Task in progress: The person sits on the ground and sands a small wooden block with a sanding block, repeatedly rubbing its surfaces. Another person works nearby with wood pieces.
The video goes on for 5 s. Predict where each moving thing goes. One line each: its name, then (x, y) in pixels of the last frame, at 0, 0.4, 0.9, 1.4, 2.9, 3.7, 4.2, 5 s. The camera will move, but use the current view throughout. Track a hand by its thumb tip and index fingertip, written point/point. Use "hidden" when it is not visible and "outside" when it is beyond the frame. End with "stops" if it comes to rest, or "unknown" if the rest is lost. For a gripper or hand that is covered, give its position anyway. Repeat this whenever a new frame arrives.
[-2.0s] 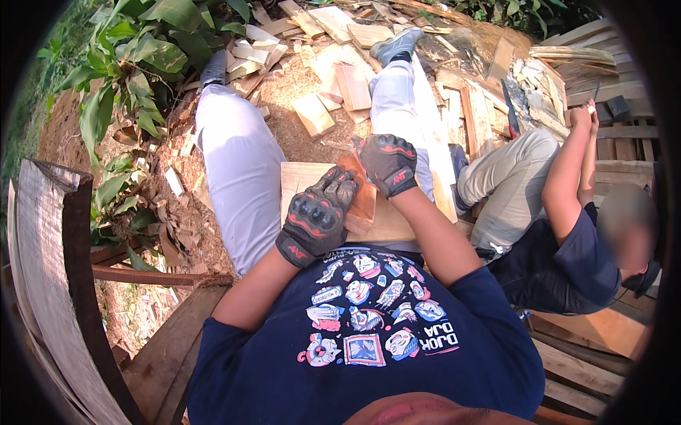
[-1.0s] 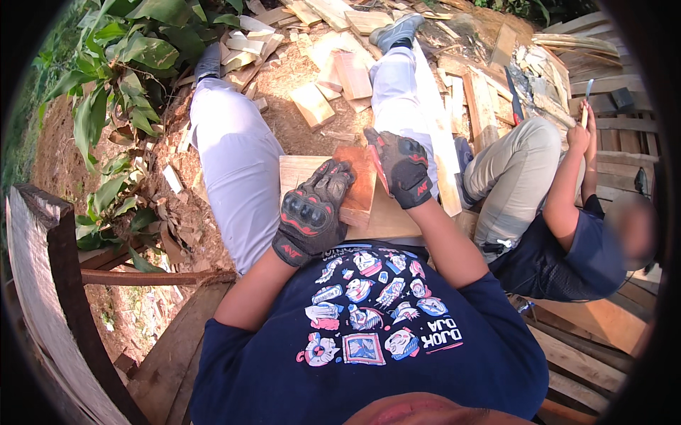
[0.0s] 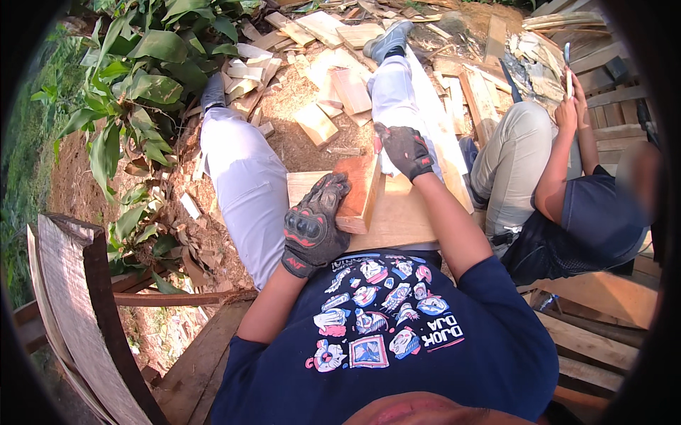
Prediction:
reddish-brown wooden block: (358, 192) (355, 192) (353, 190) (351, 194) (359, 195) (358, 190) (358, 204) (354, 210)
red sanding block: (383, 155) (391, 176) (359, 148) (371, 175) (385, 151) (380, 152) (348, 174) (350, 192)
right hand: (374, 125)/(380, 140) (381, 141)/(367, 132) (356, 132)/(367, 134) (359, 161)/(354, 139) (371, 142)/(379, 140) (379, 132)/(387, 140) (342, 159)/(342, 148) (342, 177)/(341, 161)

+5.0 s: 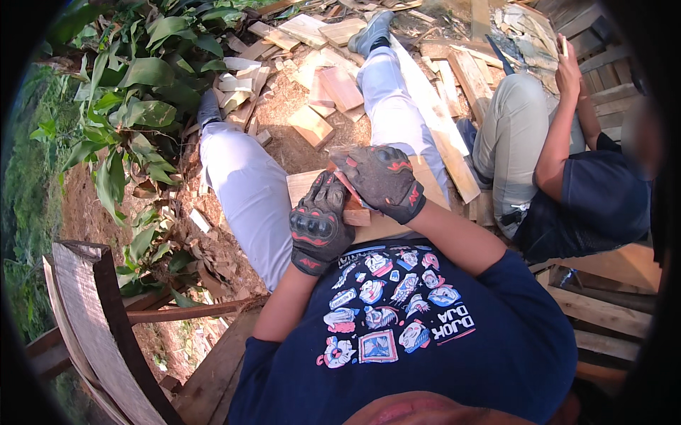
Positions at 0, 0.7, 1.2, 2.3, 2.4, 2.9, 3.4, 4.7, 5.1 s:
reddish-brown wooden block: (354, 204) (349, 189) (370, 193) (367, 199) (371, 192) (365, 225) (375, 197) (374, 206) (373, 191)
red sanding block: (349, 187) (338, 152) (402, 137) (350, 166) (364, 149) (353, 207) (368, 156) (366, 181) (376, 150)
left hand: (349, 213)/(349, 178) (346, 211)/(341, 179) (363, 222)/(354, 186) (365, 227)/(349, 184) (366, 228)/(355, 184) (363, 234)/(352, 195) (368, 230)/(362, 185) stops
right hand: (339, 173)/(336, 157) (335, 142)/(334, 132) (387, 123)/(386, 107) (342, 159)/(345, 153) (359, 135)/(370, 138) (338, 188)/(342, 173) (359, 137)/(372, 139) (360, 174)/(364, 164) (375, 144)/(389, 143)

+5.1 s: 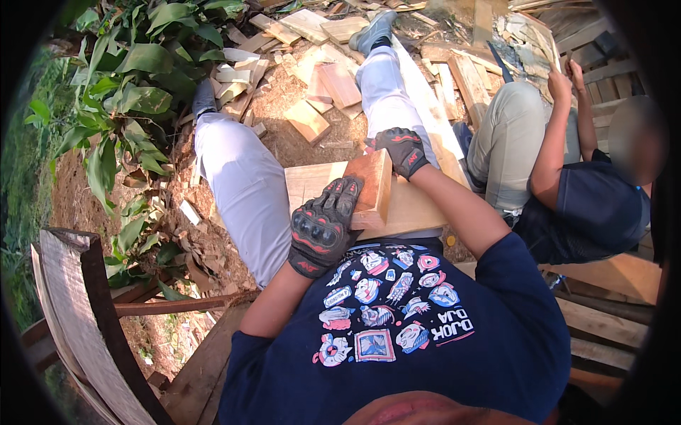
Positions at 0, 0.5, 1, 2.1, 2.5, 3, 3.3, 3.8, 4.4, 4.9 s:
reddish-brown wooden block: (369, 189) (360, 215) (324, 162) (339, 184) (345, 179) (347, 176) (337, 193) (367, 199) (357, 188) (367, 202)
red sanding block: (371, 149) (361, 204) (373, 157) (352, 160) (373, 145) (368, 136) (361, 141) (358, 144) (370, 159) (376, 173)
left hand: (359, 227)/(357, 182) (350, 224)/(344, 185) (329, 183)/(307, 169) (354, 205)/(317, 185) (356, 204)/(318, 184) (350, 202)/(327, 180) (304, 214)/(340, 185) (355, 211)/(372, 198) (373, 222)/(329, 168) (374, 230)/(348, 192)
right hand: (371, 142)/(384, 142) (356, 177)/(351, 162) (368, 144)/(369, 140) (341, 142)/(345, 133) (358, 124)/(358, 121) (362, 119)/(368, 128) (356, 127)/(362, 135) (343, 140)/(339, 117) (354, 142)/(340, 126) (360, 161)/(356, 143)

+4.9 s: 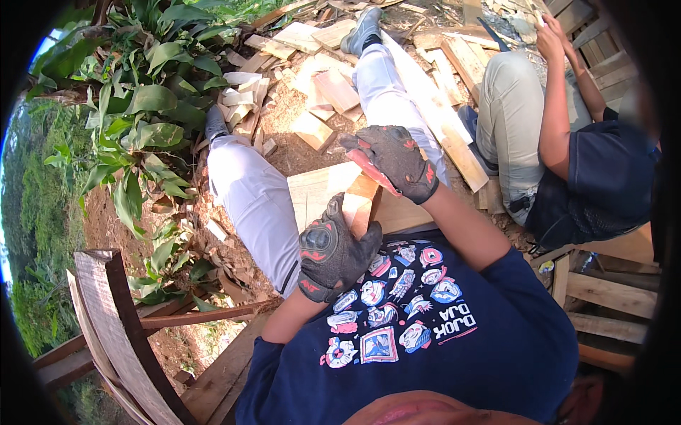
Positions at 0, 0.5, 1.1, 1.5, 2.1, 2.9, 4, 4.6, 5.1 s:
reddish-brown wooden block: (361, 202) (363, 197) (361, 201) (376, 187) (361, 189) (355, 188) (356, 154) (371, 161) (382, 130)
red sanding block: (371, 172) (378, 183) (371, 188) (398, 160) (377, 169) (373, 166) (372, 146) (384, 157) (396, 126)
left hand: (371, 227)/(341, 194) (379, 206)/(347, 188) (380, 206)/(353, 188) (386, 203)/(356, 191) (383, 201)/(349, 195) (378, 203)/(339, 194) (380, 161)/(349, 144) (390, 170)/(369, 154) (406, 150)/(380, 130)
right hand: (353, 163)/(347, 146) (352, 168)/(342, 146) (351, 175)/(341, 154) (376, 149)/(375, 134) (359, 157)/(357, 148) (354, 159)/(349, 148) (357, 129)/(355, 120) (373, 139)/(364, 117) (384, 114)/(377, 91)

